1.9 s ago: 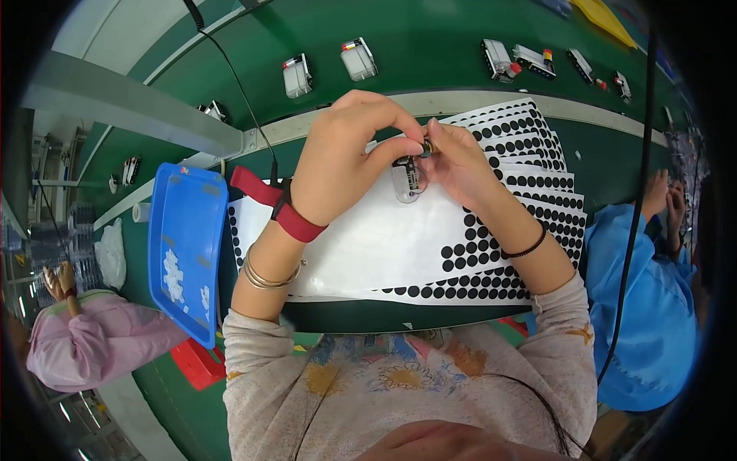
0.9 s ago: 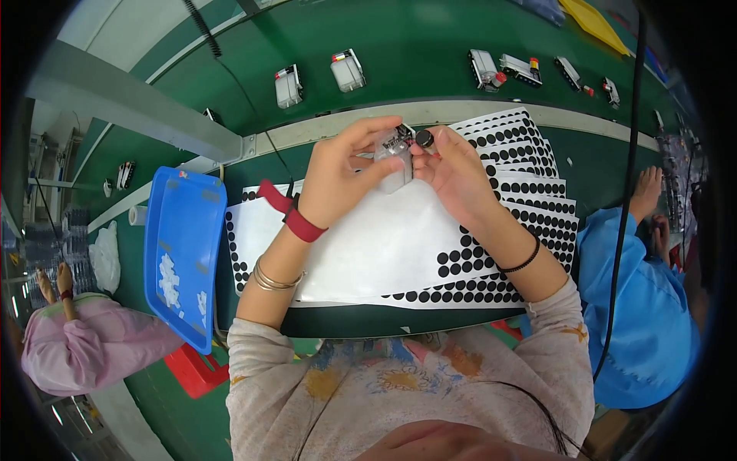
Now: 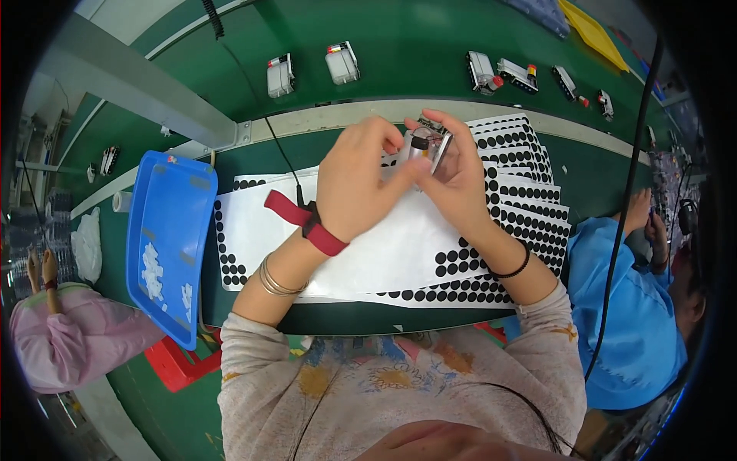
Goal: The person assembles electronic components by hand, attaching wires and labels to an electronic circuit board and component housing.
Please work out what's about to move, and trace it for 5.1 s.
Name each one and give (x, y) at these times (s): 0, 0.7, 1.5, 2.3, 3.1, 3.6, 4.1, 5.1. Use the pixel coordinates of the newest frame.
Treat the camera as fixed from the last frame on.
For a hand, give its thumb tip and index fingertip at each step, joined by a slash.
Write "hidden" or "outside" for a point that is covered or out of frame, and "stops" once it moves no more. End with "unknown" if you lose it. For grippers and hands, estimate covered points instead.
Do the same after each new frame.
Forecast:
clear electronic housing with wired battery: (424, 148) (417, 154) (431, 168) (400, 50) (390, 51) stops
clear electronic housing with wired battery: (481, 71) (481, 71) (481, 71) (481, 71) (404, 166) (401, 181) (421, 184) (400, 144)
left hand: (410, 156)/(398, 142) (404, 142)/(401, 125) (435, 168)/(433, 133) (433, 275)/(452, 234) (436, 261)/(452, 253) (421, 267)/(437, 258) (415, 159)/(413, 144) (413, 161)/(388, 125)
right hand: (411, 164)/(428, 108) (415, 162)/(426, 113) (430, 164)/(429, 132) (402, 54)/(405, 27) (440, 126)/(424, 121) (438, 125)/(412, 141) (432, 130)/(417, 147) (436, 125)/(423, 127)

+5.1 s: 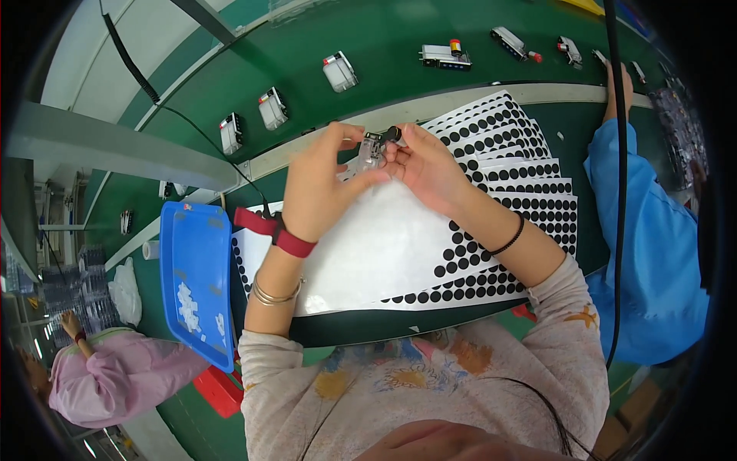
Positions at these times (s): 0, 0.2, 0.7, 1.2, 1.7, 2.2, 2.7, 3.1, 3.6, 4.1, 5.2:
clear electronic housing with wired battery: (367, 157) (363, 154) (369, 163) (392, 162) (381, 172) (385, 162) (387, 162) (396, 158) (407, 172) (357, 64) (323, 76)
clear electronic housing with wired battery: (444, 56) (444, 56) (444, 56) (444, 56) (444, 56) (444, 56) (444, 56) (444, 56) (444, 56) (444, 56) (463, 295)
left hand: (388, 168)/(359, 140) (376, 164)/(359, 136) (353, 164)/(352, 146) (384, 174)/(366, 152) (369, 159)/(361, 137) (371, 160)/(367, 146) (373, 158)/(365, 147) (378, 163)/(372, 155) (394, 178)/(396, 145) (357, 183)/(325, 132) (438, 201)/(453, 172)
right hand: (407, 127)/(396, 131) (405, 131)/(396, 134) (383, 180)/(385, 147) (384, 181)/(387, 127) (376, 189)/(376, 132) (378, 184)/(381, 131) (378, 184)/(381, 135) (385, 179)/(387, 130) (398, 184)/(395, 151) (350, 61)/(362, 51) (403, 261)/(379, 274)

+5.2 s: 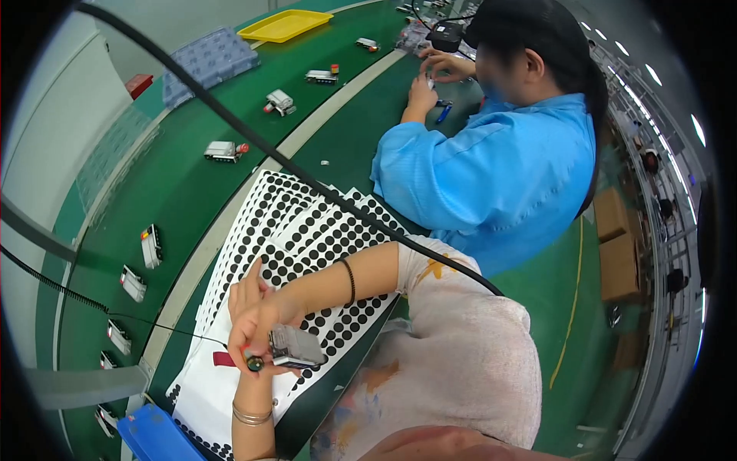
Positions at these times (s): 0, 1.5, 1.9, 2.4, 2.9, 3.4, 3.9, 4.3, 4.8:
clear electronic housing with wired battery: (295, 347) (245, 333) (229, 330) (197, 318) (217, 330) (206, 302) (206, 300) (207, 294) (208, 304)
left hand: (271, 292)/(262, 265) (224, 319)/(211, 309) (232, 312)/(209, 300) (213, 316)/(196, 297) (224, 337)/(218, 308) (236, 312)/(219, 305) (208, 303)/(199, 293) (215, 301)/(208, 291) (216, 304)/(205, 299)
right hand: (255, 356)/(254, 375) (223, 302)/(212, 312) (223, 300)/(217, 293) (231, 306)/(216, 284) (252, 353)/(198, 296) (241, 330)/(204, 288) (232, 315)/(209, 271) (229, 303)/(209, 261) (232, 311)/(207, 280)

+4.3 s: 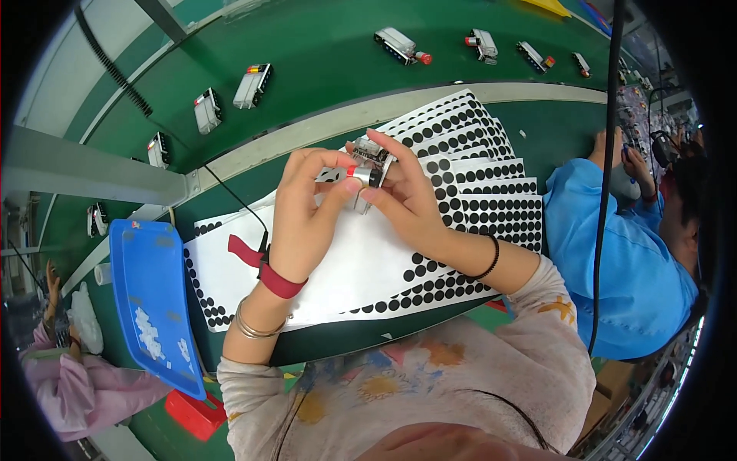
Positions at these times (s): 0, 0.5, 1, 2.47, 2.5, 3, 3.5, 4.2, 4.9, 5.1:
clear electronic housing with wired battery: (367, 173) (356, 187) (360, 195) (268, 100) stops
clear electronic housing with wired battery: (396, 45) (396, 45) (396, 45) (361, 71) (361, 81) (446, 201) (382, 230) (375, 252) (346, 204) (346, 200)
left hand: (354, 180)/(352, 162) (352, 183)/(341, 169) (374, 193)/(365, 153) (433, 202)/(436, 184) (431, 200)/(435, 183) (410, 197)/(414, 180) (346, 198)/(328, 146) (342, 197)/(318, 141) (332, 191)/(331, 173) (329, 188)/(327, 164)
right hand: (364, 191)/(373, 132) (361, 202)/(357, 149) (376, 201)/(369, 158) (394, 42)/(395, 20) (397, 49)/(397, 24) (448, 142)/(398, 128) (369, 171)/(348, 171) (360, 221)/(343, 198) (363, 211)/(363, 167) (350, 223)/(342, 143)

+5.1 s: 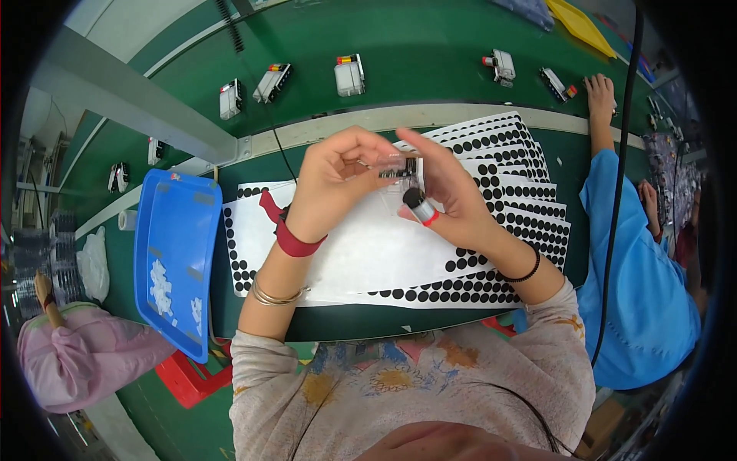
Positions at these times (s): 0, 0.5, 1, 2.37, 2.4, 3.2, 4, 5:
clear electronic housing with wired battery: (401, 184) (413, 163) (405, 168) (428, 200) (430, 195) (422, 190) (419, 195) (419, 198)
left hand: (389, 170)/(392, 147) (393, 152)/(388, 154) (387, 154)/(394, 141) (354, 222)/(342, 179) (329, 220)/(312, 181) (179, 242)/(173, 241) (378, 166)/(374, 153) (393, 203)/(406, 186)
right hand: (404, 203)/(413, 129) (410, 181)/(416, 125) (408, 180)/(419, 125) (444, 171)/(415, 167) (445, 159)/(414, 163) (424, 168)/(411, 161) (404, 204)/(410, 171) (396, 217)/(407, 180)

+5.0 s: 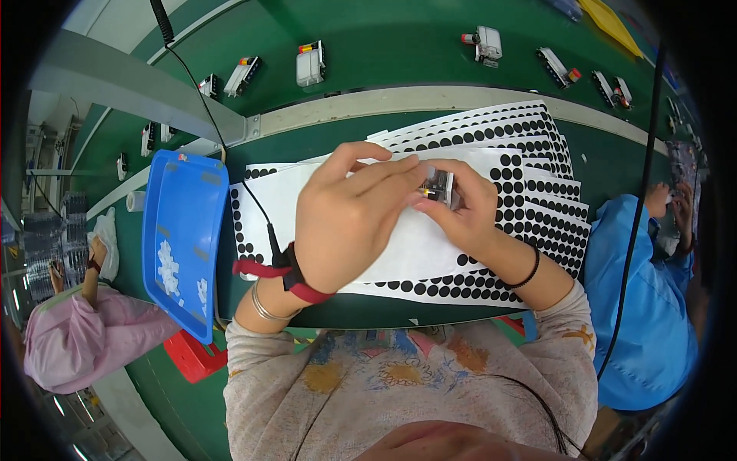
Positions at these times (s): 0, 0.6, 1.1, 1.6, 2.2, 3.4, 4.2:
clear electronic housing with wired battery: (435, 188) (444, 201) (449, 204) (450, 208) (450, 210) (382, 63) (348, 58)
clear electronic housing with wired battery: (487, 45) (487, 45) (487, 45) (487, 45) (487, 45) (487, 45) (388, 123)
left hand: (407, 192)/(421, 174) (416, 174)/(418, 161) (420, 185)/(423, 176) (428, 192)/(425, 179) (431, 195)/(428, 183) (376, 196)/(373, 145) (432, 270)/(453, 252)
right hand: (410, 206)/(423, 167) (465, 164)/(423, 170) (466, 165)/(428, 179) (469, 169)/(423, 185) (466, 171)/(428, 190) (365, 39)/(372, 42) (404, 103)/(406, 86)

